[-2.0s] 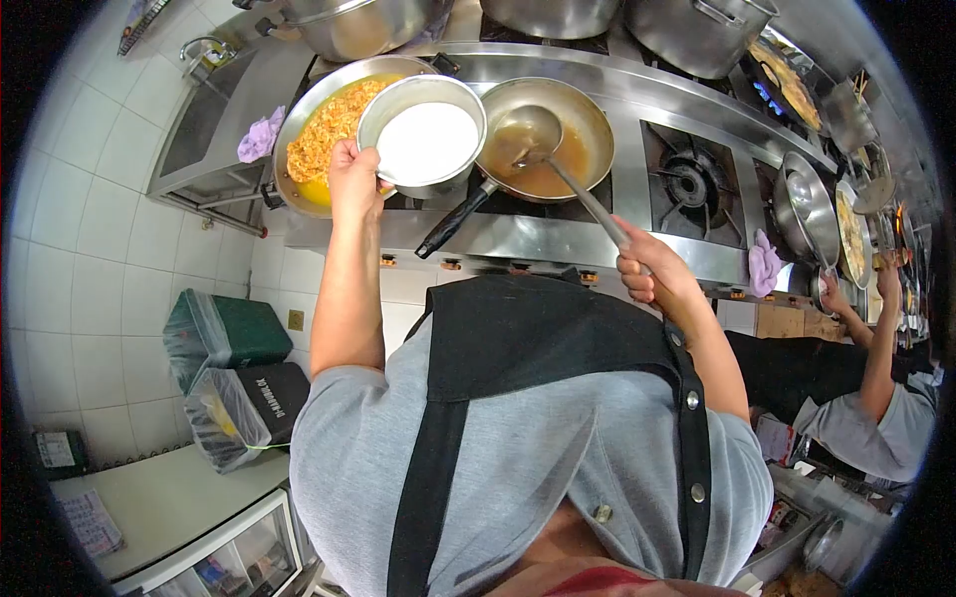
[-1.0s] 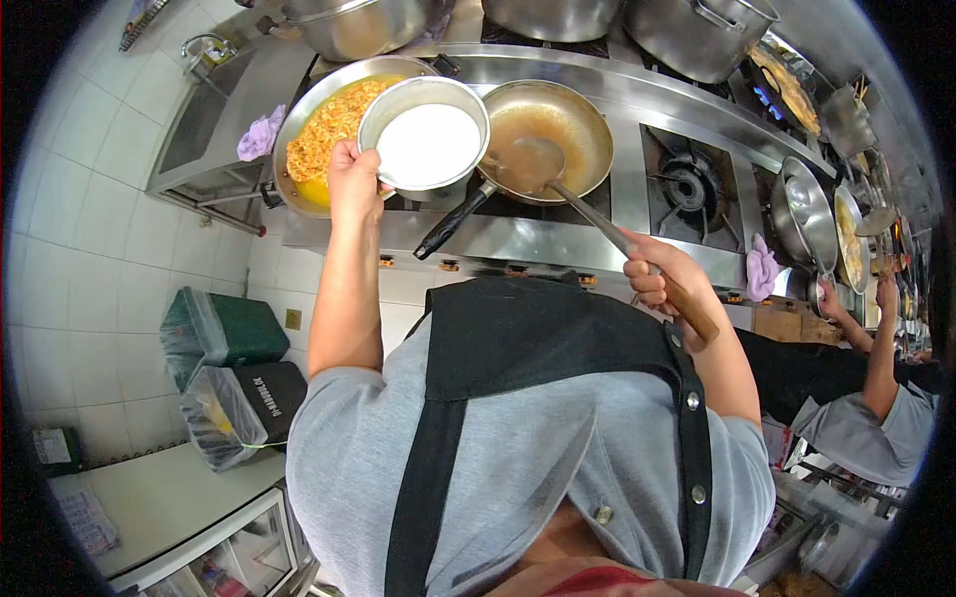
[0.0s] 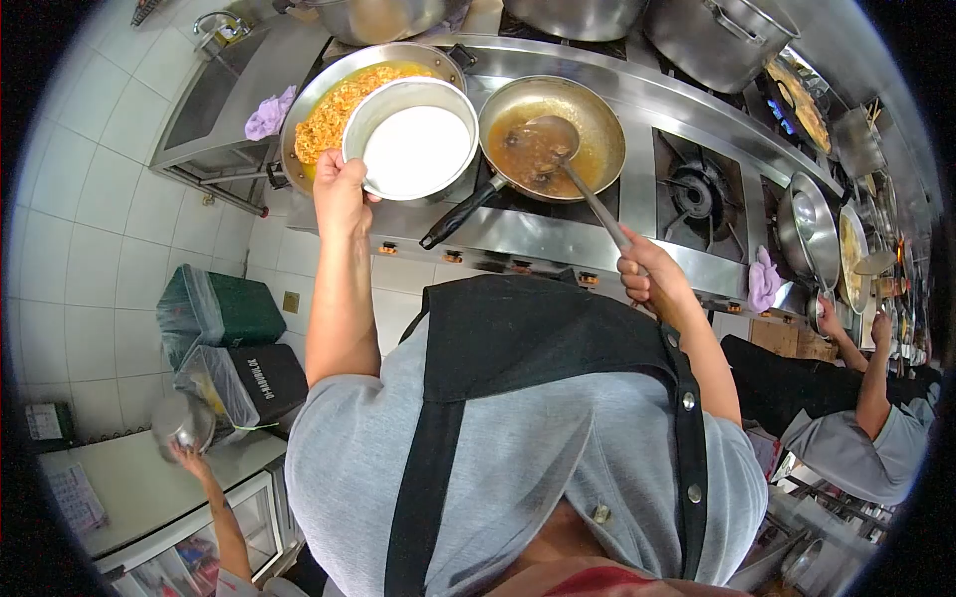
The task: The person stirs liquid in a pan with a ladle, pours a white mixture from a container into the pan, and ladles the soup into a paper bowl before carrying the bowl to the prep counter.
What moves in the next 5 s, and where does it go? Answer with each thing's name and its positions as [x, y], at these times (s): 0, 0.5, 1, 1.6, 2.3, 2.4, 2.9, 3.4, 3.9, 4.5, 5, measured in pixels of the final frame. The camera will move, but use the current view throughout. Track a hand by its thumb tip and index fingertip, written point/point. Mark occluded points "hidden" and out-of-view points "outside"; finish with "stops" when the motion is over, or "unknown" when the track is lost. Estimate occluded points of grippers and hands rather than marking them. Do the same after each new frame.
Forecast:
round metal container of white mixture: [411, 139] [405, 146] [404, 153] [406, 154] [386, 139] [383, 136] [380, 131] [473, 181] [720, 484] [603, 561] [548, 570]
long steel ladle with wooden handle: [600, 212] [630, 181] [595, 196] [633, 186] [612, 233] [602, 228] [594, 190] [597, 206] [608, 239] stops
left hand: [362, 160]/[348, 158] [356, 168]/[343, 166] [354, 176]/[341, 172] [355, 175]/[342, 173] [344, 162]/[333, 160] [344, 160]/[333, 157] [342, 154]/[332, 151] [395, 174]/[389, 153] [697, 429]/[716, 414] [611, 538]/[618, 535] [600, 453]/[594, 449]
right hand: [628, 251]/[622, 227] [638, 239]/[642, 198] [610, 236]/[612, 206] [649, 252]/[652, 209] [638, 271]/[630, 245] [631, 259]/[615, 237] [590, 246]/[604, 202] [609, 271]/[620, 231] [672, 538]/[701, 508] [572, 560]/[581, 556] [529, 565]/[528, 562]

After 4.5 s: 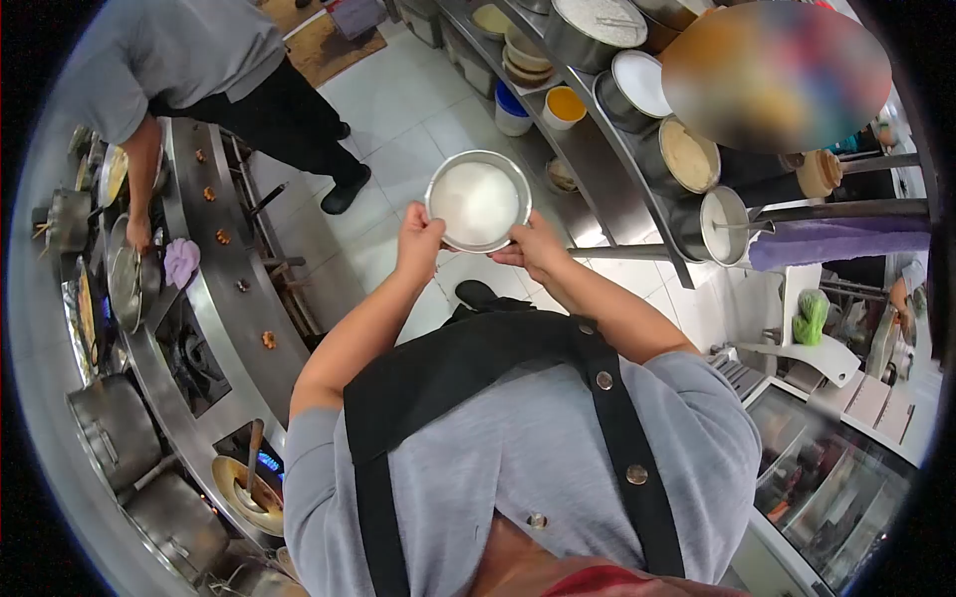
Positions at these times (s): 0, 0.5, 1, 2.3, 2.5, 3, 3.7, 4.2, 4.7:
round metal container of white mixture: [478, 201] [581, 186] [596, 157] stops
left hand: [444, 219]/[432, 215] [390, 289]/[395, 292] [373, 406]/[386, 424] [340, 439]/[335, 433] stops
right hand: [510, 232]/[507, 209] [589, 209]/[591, 206] [567, 206]/[573, 192] [459, 255]/[453, 242] [468, 267]/[462, 259] [518, 262]/[511, 254] [508, 263]/[500, 254] [501, 259]/[493, 251] [499, 260]/[489, 252]

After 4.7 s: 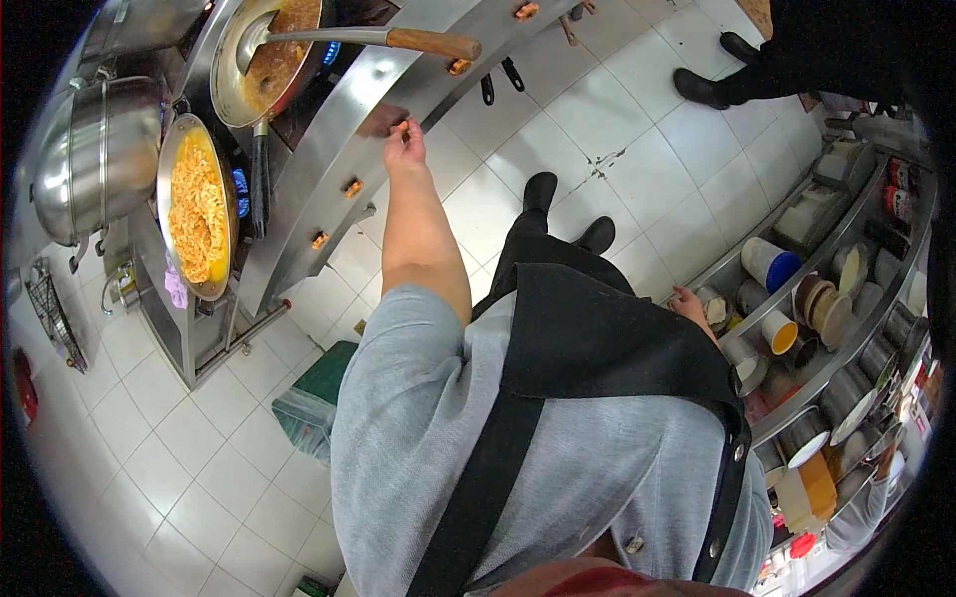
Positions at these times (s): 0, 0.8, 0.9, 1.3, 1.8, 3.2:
orange stove knob: [400, 128] [400, 132] [400, 133] [396, 136] [411, 163] [411, 163]
left hand: [391, 128]/[394, 123] [390, 132]/[398, 123] [390, 126]/[394, 117] [404, 122]/[408, 114] [428, 113]/[437, 106] [880, 96]/[871, 83]
right hand: [670, 300]/[672, 284] [669, 293]/[670, 278] [672, 294]/[674, 279] [683, 282]/[683, 262] [695, 254]/[691, 234] unknown

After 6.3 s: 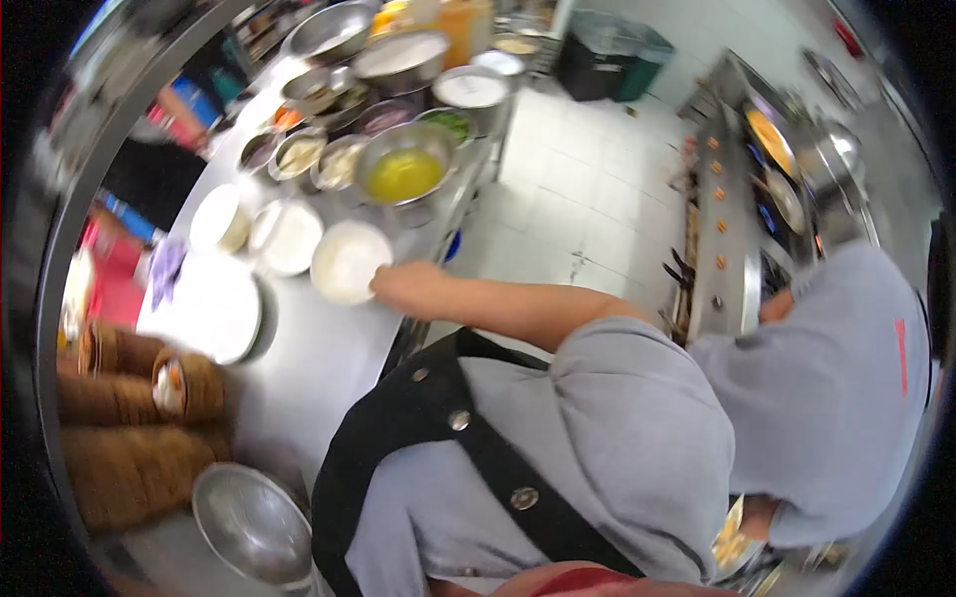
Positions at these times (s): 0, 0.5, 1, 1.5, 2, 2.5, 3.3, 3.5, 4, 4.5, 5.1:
long steel ladle with wooden handle: hidden hidden [767, 189] [767, 189] [767, 189] [767, 189] [778, 190] [785, 186] [778, 178] [792, 184] [782, 155]
white paper bowl: hidden hidden [340, 315] [553, 157] [730, 202] [772, 222] [772, 234] stops

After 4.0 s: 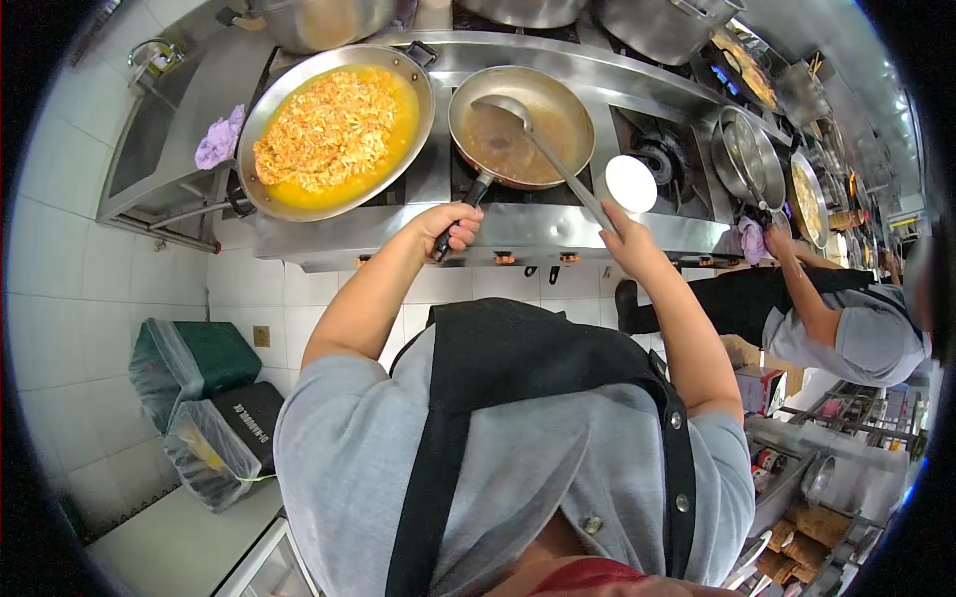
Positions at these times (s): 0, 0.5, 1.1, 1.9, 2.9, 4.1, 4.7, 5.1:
long steel ladle with wooden handle: [575, 184] [625, 168] [621, 222] [699, 243] [694, 267] [648, 243] [664, 234] [661, 239]
frying pan with black handle: [521, 127] [524, 110] [536, 114] [564, 124] [557, 119] [570, 126] [569, 117] [567, 112]
left hand: [480, 210]/[470, 216] [493, 218]/[488, 217] [507, 221]/[500, 220] [533, 232]/[529, 229] [531, 227]/[525, 224] [531, 243]/[526, 236] [530, 237]/[526, 232] [535, 236]/[525, 232]
right hand: [606, 232]/[608, 202] [648, 227]/[651, 199] [657, 267]/[641, 253] [730, 285]/[705, 276] [687, 325]/[695, 303] [691, 311]/[691, 273] [705, 307]/[706, 267] [688, 300]/[684, 271]

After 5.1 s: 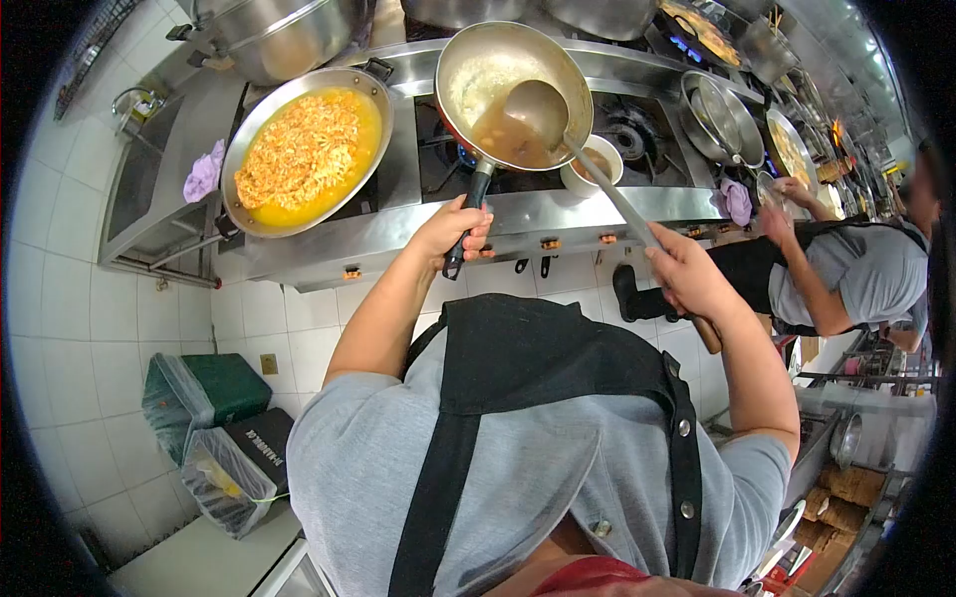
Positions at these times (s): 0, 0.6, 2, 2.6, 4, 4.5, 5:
long steel ladle with wooden handle: [612, 194] [610, 176] [669, 213] [617, 197] [685, 222] [671, 224] [640, 199]
left hand: [489, 214]/[480, 212] [489, 222]/[482, 220] [487, 205]/[484, 202] [484, 219]/[475, 215] [466, 195]/[459, 204] [474, 207]/[470, 204] [492, 216]/[487, 211]
right hand: [654, 252]/[647, 226] [666, 205]/[635, 202] [686, 277]/[681, 256] [653, 249]/[651, 224] [710, 265]/[695, 253] [678, 294]/[686, 265] [659, 256]/[666, 221]

